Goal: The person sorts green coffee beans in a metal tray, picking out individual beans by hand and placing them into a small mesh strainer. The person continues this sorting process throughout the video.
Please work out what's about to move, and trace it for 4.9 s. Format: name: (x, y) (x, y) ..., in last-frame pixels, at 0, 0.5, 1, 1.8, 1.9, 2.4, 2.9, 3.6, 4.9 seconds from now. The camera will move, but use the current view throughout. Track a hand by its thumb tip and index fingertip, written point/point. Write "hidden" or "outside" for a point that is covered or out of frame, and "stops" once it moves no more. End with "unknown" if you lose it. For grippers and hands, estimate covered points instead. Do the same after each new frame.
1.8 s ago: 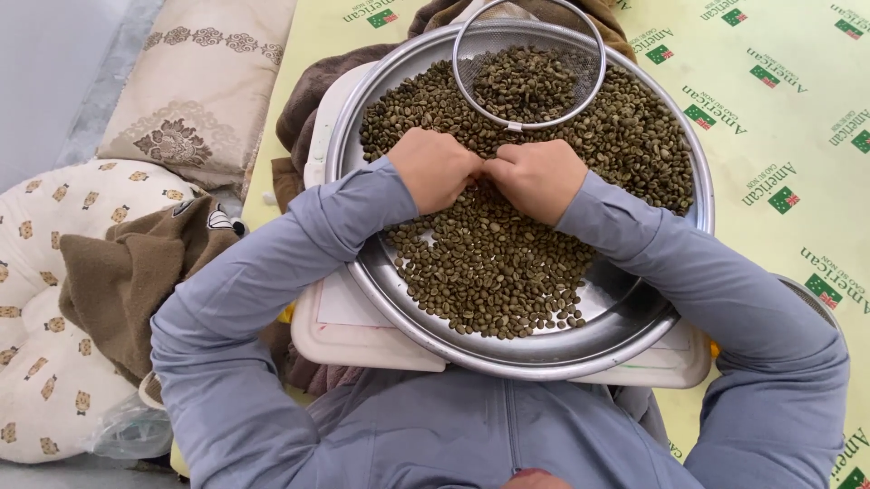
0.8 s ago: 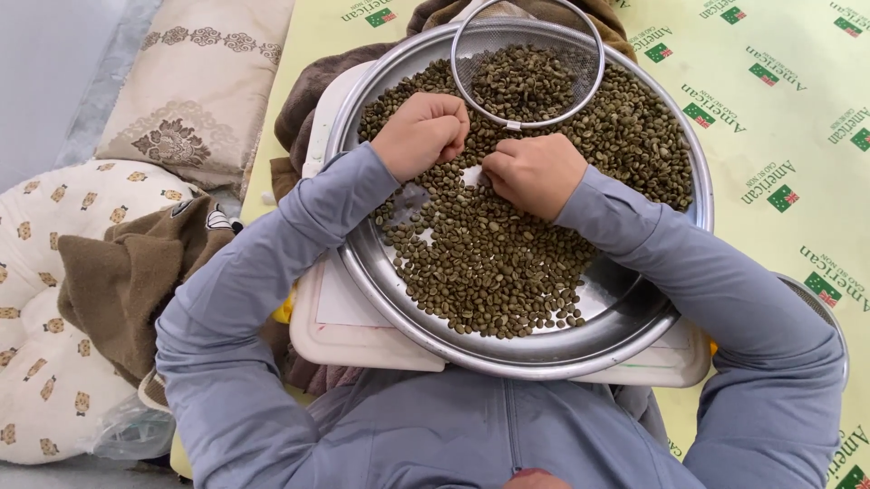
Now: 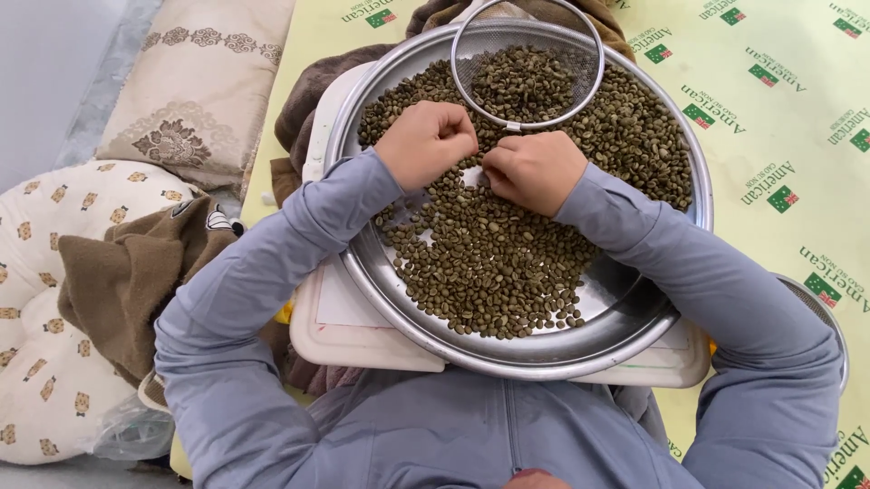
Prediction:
left hand: (462, 140)/(475, 150) (480, 165)/(476, 151) (473, 123)/(469, 127) (457, 171)/(470, 175) (460, 177)/(464, 177) (471, 155)/(461, 161) (446, 128)/(445, 138) (456, 129)/(471, 117) (471, 190)/(474, 185)
right hand: (492, 172)/(496, 167) (491, 169)/(487, 168) (498, 146)/(490, 140) (515, 145)/(509, 150) (520, 146)/(510, 148) (508, 161)/(493, 163) (498, 183)/(488, 176) (535, 140)/(523, 137) (501, 178)/(504, 175)

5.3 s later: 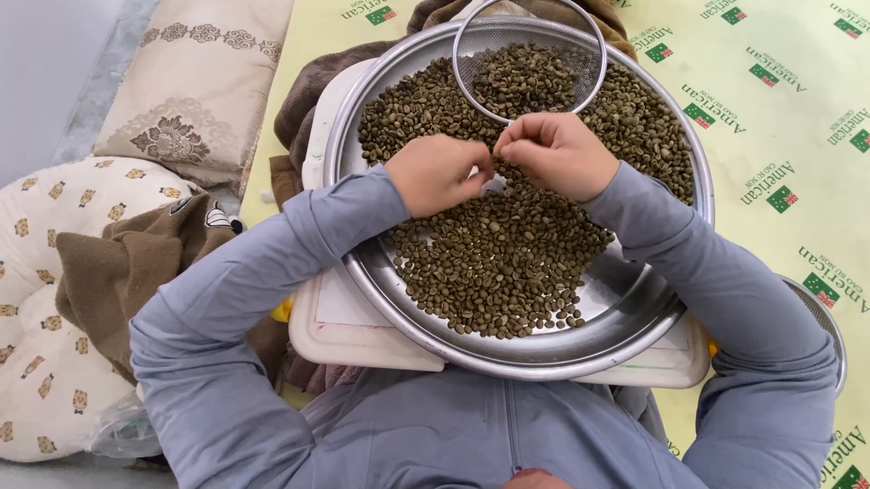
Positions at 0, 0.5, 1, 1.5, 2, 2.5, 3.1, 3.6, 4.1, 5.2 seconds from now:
small handful of green coffee beans: hidden (428, 140) (448, 149) hidden hidden hidden hidden hidden hidden hidden
small handful of green coffee beans: hidden (534, 160) hidden hidden hidden hidden hidden (519, 163) (517, 168) hidden
left hand: (480, 177)/(478, 173) (442, 128)/(454, 115) (450, 153)/(464, 156) (446, 166)/(443, 166) (451, 149)/(453, 149) (456, 117)/(456, 134) (444, 138)/(465, 152) (465, 188)/(467, 190) (460, 188)/(455, 183) (392, 232)/(410, 247)
right hand: (509, 152)/(502, 156) (523, 148)/(513, 150) (510, 152)/(496, 162) (501, 153)/(482, 151) (489, 170)/(474, 167) (481, 178)/(484, 176) (500, 150)/(520, 163) (503, 149)/(490, 152) (504, 154)/(478, 147) (496, 227)/(474, 235)

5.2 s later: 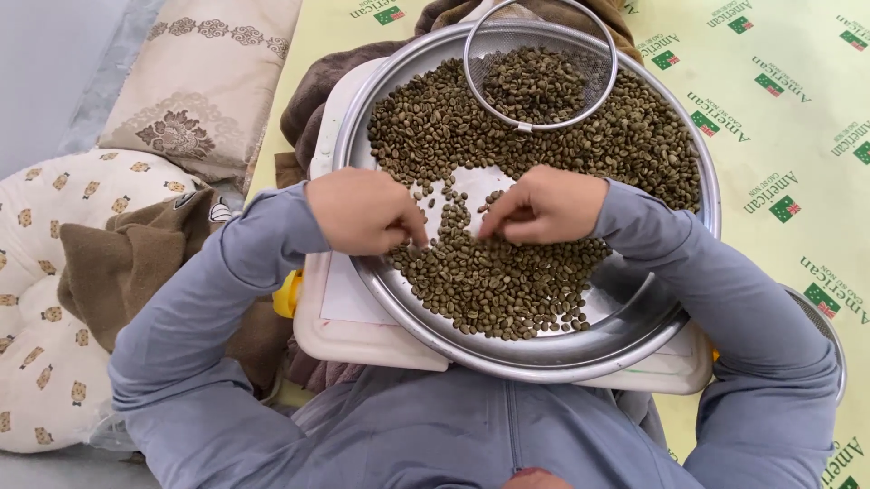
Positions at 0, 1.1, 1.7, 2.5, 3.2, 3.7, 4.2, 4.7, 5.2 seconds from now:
left hand: (398, 231)/(416, 247) (418, 202)/(433, 191) (422, 218)/(436, 216) (437, 158)/(444, 158) (438, 174)/(438, 170) (446, 171)/(442, 169) (417, 162)/(420, 156) (412, 158)/(418, 152) (426, 159)/(435, 158)
right hand: (502, 229)/(480, 236) (454, 193)/(453, 188) (467, 200)/(474, 194) (485, 127)/(483, 137) (473, 173)/(464, 169) (478, 177)/(464, 172) (465, 176)/(455, 172) (463, 162)/(461, 172) (480, 113)/(488, 140)

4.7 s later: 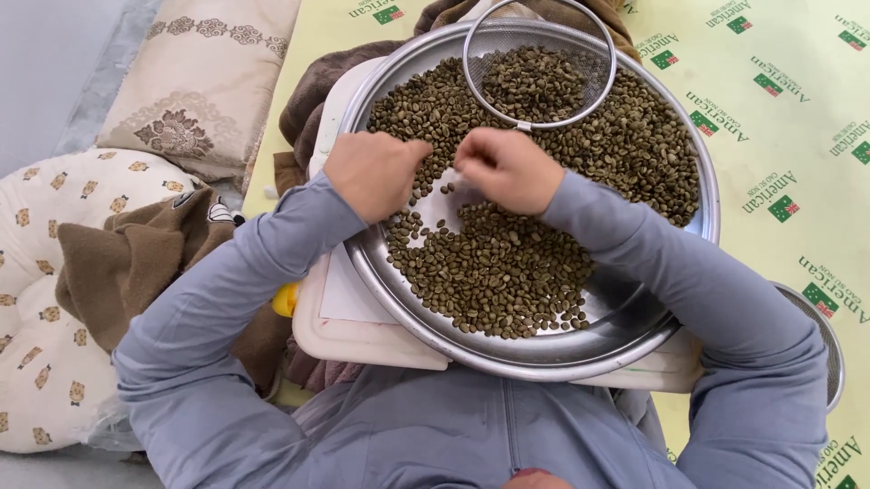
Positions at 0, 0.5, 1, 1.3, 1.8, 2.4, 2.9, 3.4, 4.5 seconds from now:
left hand: (412, 157)/(418, 152) (426, 159)/(436, 158) (428, 161)/(427, 162) (433, 161)/(429, 157) (437, 155)/(430, 149) (428, 131)/(436, 125) (455, 161)/(463, 173) (463, 189)/(468, 190) (435, 142)/(438, 145)
right hand: (463, 161)/(462, 171) (481, 112)/(488, 139) (467, 176)/(463, 171) (466, 174)/(462, 171) (461, 189)/(465, 187) (495, 177)/(478, 182) (478, 185)/(482, 182) (490, 160)/(485, 165) (595, 47)/(585, 42)

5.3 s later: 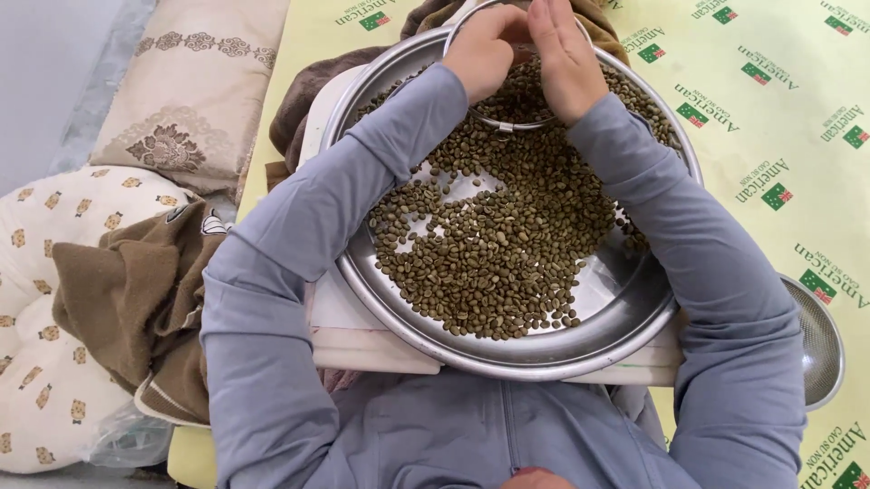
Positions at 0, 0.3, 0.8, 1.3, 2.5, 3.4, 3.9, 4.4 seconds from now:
left hand: (515, 46)/(542, 27) (512, 49)/(544, 22) (478, 55)/outside (394, 171)/(393, 168) (414, 161)/(419, 153) (406, 161)/(417, 158) (411, 166)/(408, 164) (405, 149)/(404, 146)
right hand: (538, 10)/outside (528, 22)/outside (514, 32)/outside (426, 175)/(428, 173) (440, 162)/(443, 160) (423, 162)/(441, 163) (438, 168)/(440, 164) (451, 150)/(436, 151)

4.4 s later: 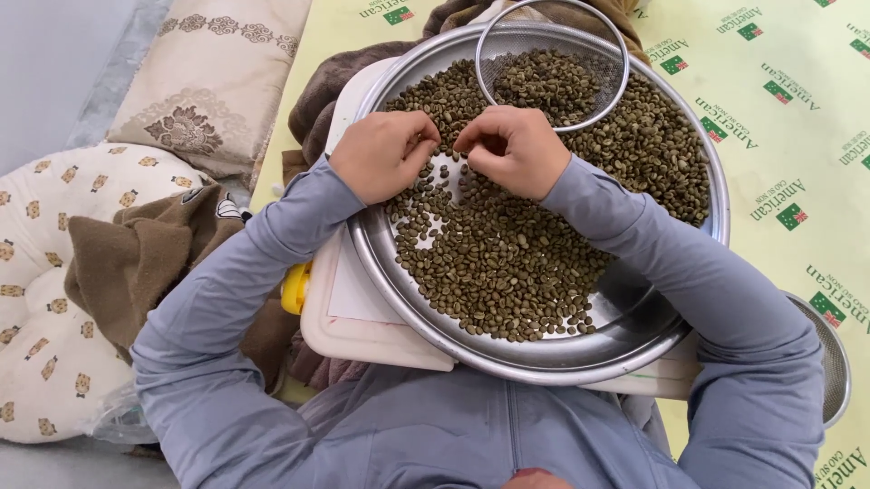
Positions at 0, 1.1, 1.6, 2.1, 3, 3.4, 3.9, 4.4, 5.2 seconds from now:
left hand: (429, 144)/(428, 141) (426, 167)/(418, 165) (439, 165)/(428, 162) (417, 169)/(429, 173) (435, 174)/(434, 177) (431, 147)/(431, 164) (423, 184)/(427, 184) (423, 181)/(425, 178) (418, 176)/(419, 175)
right hand: (475, 147)/(460, 147) (455, 165)/(450, 164) (482, 142)/(468, 143) (450, 180)/(449, 176) (474, 167)/(463, 162) (469, 184)/(462, 181) (457, 183)/(451, 180) (461, 186)/(459, 183) (477, 138)/(482, 156)

